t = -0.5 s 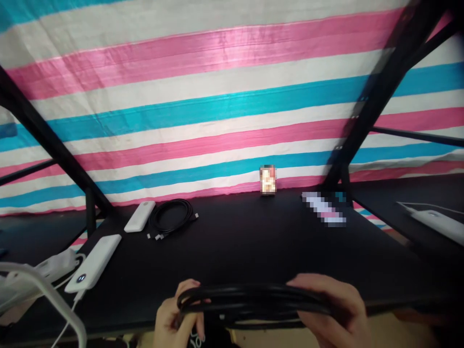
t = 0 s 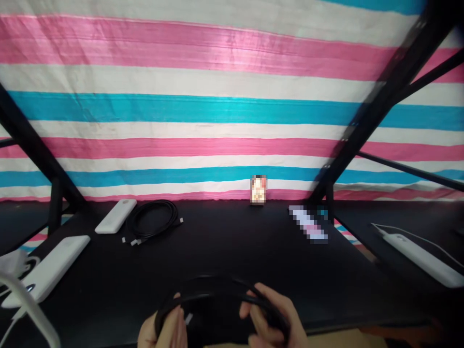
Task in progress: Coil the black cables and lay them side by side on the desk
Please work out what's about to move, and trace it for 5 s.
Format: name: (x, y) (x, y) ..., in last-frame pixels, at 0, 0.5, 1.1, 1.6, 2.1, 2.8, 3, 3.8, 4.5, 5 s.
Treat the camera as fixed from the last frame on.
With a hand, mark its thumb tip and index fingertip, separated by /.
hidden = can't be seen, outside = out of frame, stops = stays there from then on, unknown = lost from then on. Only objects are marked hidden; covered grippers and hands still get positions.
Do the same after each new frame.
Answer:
black cable with silver plugs: (221, 295) (209, 304) (218, 310) (222, 338) (197, 333) (212, 237) (212, 223) (210, 216) stops
black cable with silver plugs: (153, 219) (153, 219) (153, 219) (153, 219) (153, 219) (153, 219) (153, 219) (153, 219) (137, 196) (139, 280)
right hand: (253, 327)/(249, 286) (238, 312)/(232, 323) (229, 303)/(236, 262) (225, 341)/(222, 315) (214, 312)/(216, 331) (215, 248)/(220, 252) (217, 223)/(221, 227) (236, 218)/(237, 213) (239, 218)/(236, 216) (227, 228)/(220, 229)

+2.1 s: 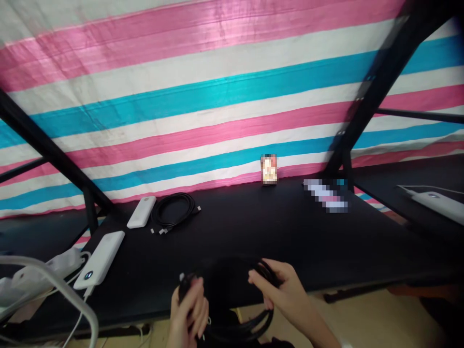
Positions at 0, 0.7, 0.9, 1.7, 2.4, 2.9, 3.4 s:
black cable with silver plugs: (231, 295) (230, 220) (228, 208) (225, 201) stops
black cable with silver plugs: (175, 211) (175, 211) (175, 211) (175, 211) (156, 192) (173, 259) (217, 266)
right hand: (243, 275)/(247, 290) (235, 228)/(240, 232) (233, 206)/(238, 210) (251, 199)/(251, 195) (253, 199)/(250, 197) (243, 208)/(237, 211) (259, 261)/(251, 263)

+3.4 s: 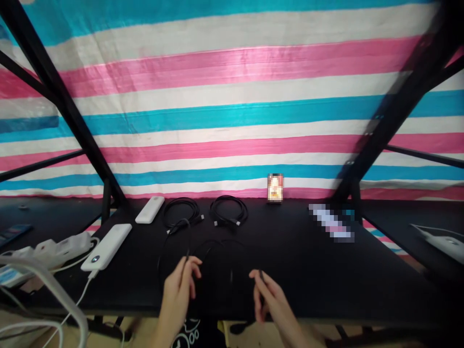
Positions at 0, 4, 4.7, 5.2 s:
black cable with silver plugs: (214, 271) outside outside outside
right hand: (255, 273)/(247, 276) (289, 319)/(282, 314) outside outside/(295, 342)

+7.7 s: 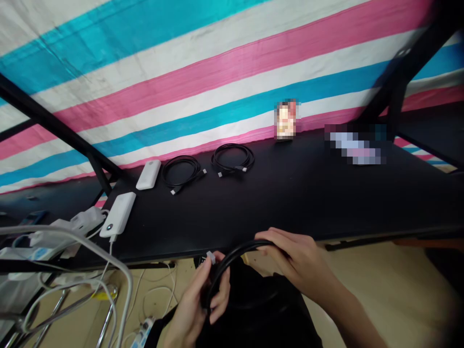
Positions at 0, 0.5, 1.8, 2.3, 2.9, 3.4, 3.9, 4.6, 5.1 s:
black cable with silver plugs: (250, 276) (258, 281) (235, 155) (232, 153) (230, 157) stops
black cable with wide plug: (182, 173) (182, 173) (182, 173) (182, 173) (182, 173) (181, 176) (184, 179) (173, 170) (169, 194)
left hand: (211, 256)/(231, 264) (227, 254)/(238, 259) (224, 155)/(222, 168) (222, 164)/(220, 163) (196, 172)/(191, 172) (192, 174)/(194, 175) (202, 177)/(198, 179) (180, 171)/(181, 170) (172, 190)/(182, 199)
right hand: (261, 242)/(251, 244) (258, 255)/(247, 267) (253, 153)/(254, 159) (247, 152)/(246, 159) (254, 152)/(254, 149) (256, 152)/(251, 153) (256, 152)/(252, 153) (257, 152)/(253, 151) (260, 149)/(256, 150)

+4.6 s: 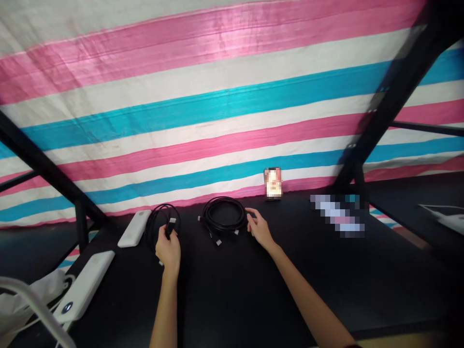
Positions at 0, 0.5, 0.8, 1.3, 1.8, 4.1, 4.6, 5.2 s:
black cable with wide plug: (163, 228) (153, 272) (184, 291) (219, 298) (234, 314) (273, 342) outside outside
left hand: (170, 230)/(171, 228) (157, 270)/(166, 278) (198, 287)/(198, 277) (209, 307)/(222, 297) outside/(262, 331) outside unknown
right hand: (248, 215)/(245, 211) (251, 214)/(247, 213) (225, 271)/(215, 259) (228, 320)/(219, 339) (259, 346)/(232, 331) unknown

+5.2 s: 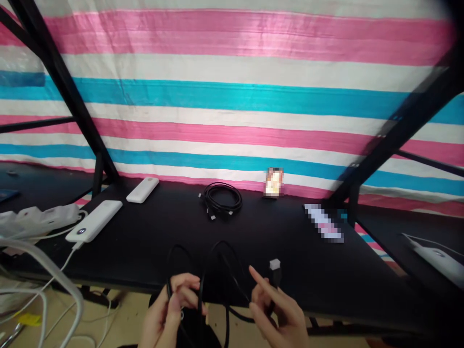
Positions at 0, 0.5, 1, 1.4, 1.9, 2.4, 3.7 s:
black cable with wide plug: (214, 285) (187, 282) (184, 276) (179, 262) (179, 256) (183, 256) (213, 250)
left hand: (182, 287)/(198, 281) (165, 271)/(167, 257) (149, 272)/(146, 263) (157, 262)/(160, 263) (180, 265)/(163, 243) (172, 248)/(171, 241) (146, 223)/(145, 222)
right hand: (252, 300)/(252, 269) (283, 276)/(283, 257) (296, 275)/(293, 261) (196, 310)/(181, 317) (223, 291)/(201, 283) (227, 291)/(218, 261) (288, 251)/(280, 248)

